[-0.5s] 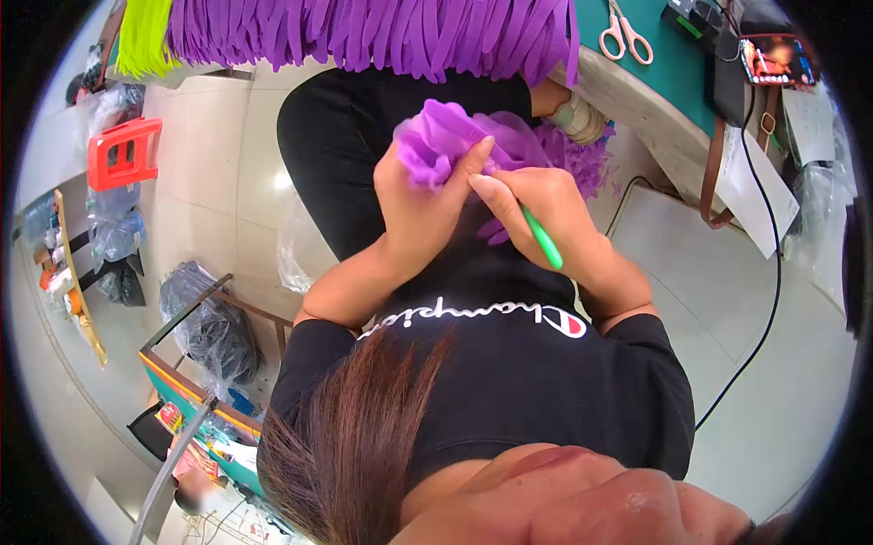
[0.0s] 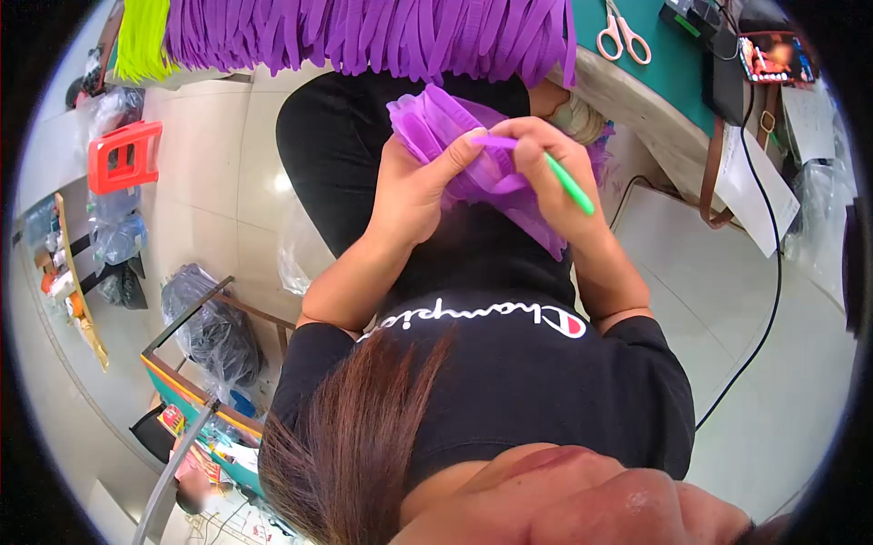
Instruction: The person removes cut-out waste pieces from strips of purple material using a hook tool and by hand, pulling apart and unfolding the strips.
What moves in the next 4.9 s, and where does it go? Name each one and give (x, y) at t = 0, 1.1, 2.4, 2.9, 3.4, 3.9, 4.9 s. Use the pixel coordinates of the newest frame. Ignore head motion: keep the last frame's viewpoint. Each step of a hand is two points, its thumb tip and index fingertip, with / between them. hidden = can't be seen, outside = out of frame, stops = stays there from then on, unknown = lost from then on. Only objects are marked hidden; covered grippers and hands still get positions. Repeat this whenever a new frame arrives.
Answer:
purple mesh material bundle: (450, 136) (455, 144) (435, 144) (441, 148) (461, 206) (448, 149) (450, 153)
green-handled hook tool: (566, 181) (561, 184) (600, 199) (583, 211) (706, 143) (565, 249) (655, 177)
bunch of cut-out purple strips: hidden hidden (553, 192) (539, 192) (642, 141) (540, 219) (604, 138)
left hand: (475, 136)/(471, 126) (494, 169)/(478, 135) (478, 160)/(471, 139) (480, 165)/(470, 138) (462, 247)/(466, 214) (480, 147)/(479, 144) (457, 132)/(455, 130)
right hand: (511, 148)/(501, 146) (509, 162)/(510, 157) (568, 162)/(560, 205) (530, 168)/(533, 206) (681, 91)/(675, 129) (500, 226)/(525, 221) (643, 122)/(605, 164)

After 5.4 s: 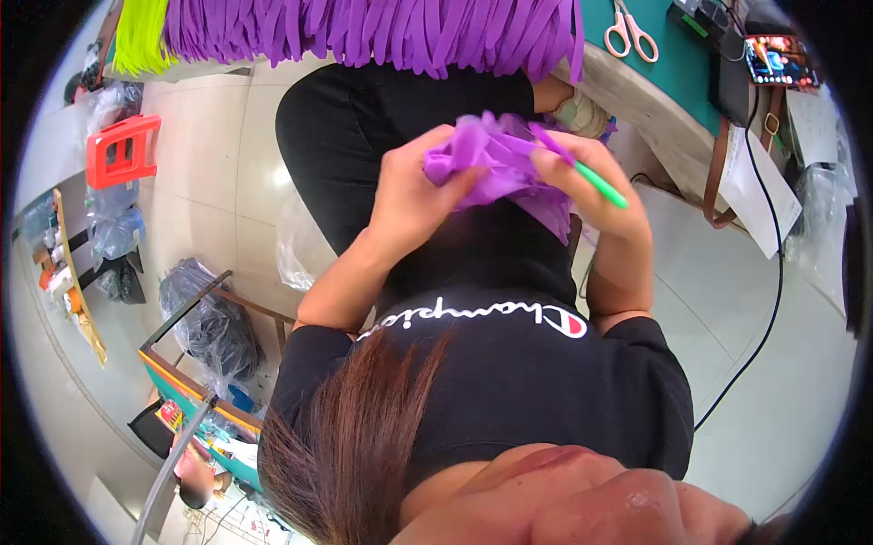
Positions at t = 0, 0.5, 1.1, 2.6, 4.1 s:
purple mesh material bundle: (477, 159) (429, 168) (445, 135) (442, 153) (466, 184)
green-handled hook tool: (596, 181) (605, 177) (618, 170) (560, 260) (608, 186)
bunch of cut-out purple strips: (552, 144) (780, 248) (577, 156) (509, 225) (560, 165)
left hand: (482, 169)/(475, 153) (354, 116)/(387, 102) (496, 164)/(462, 84) (474, 143)/(471, 149) (454, 166)/(448, 103)
right hand: (532, 167)/(519, 159) (813, 260)/(796, 259) (588, 132)/(588, 187) (495, 236)/(511, 219) (561, 188)/(545, 187)

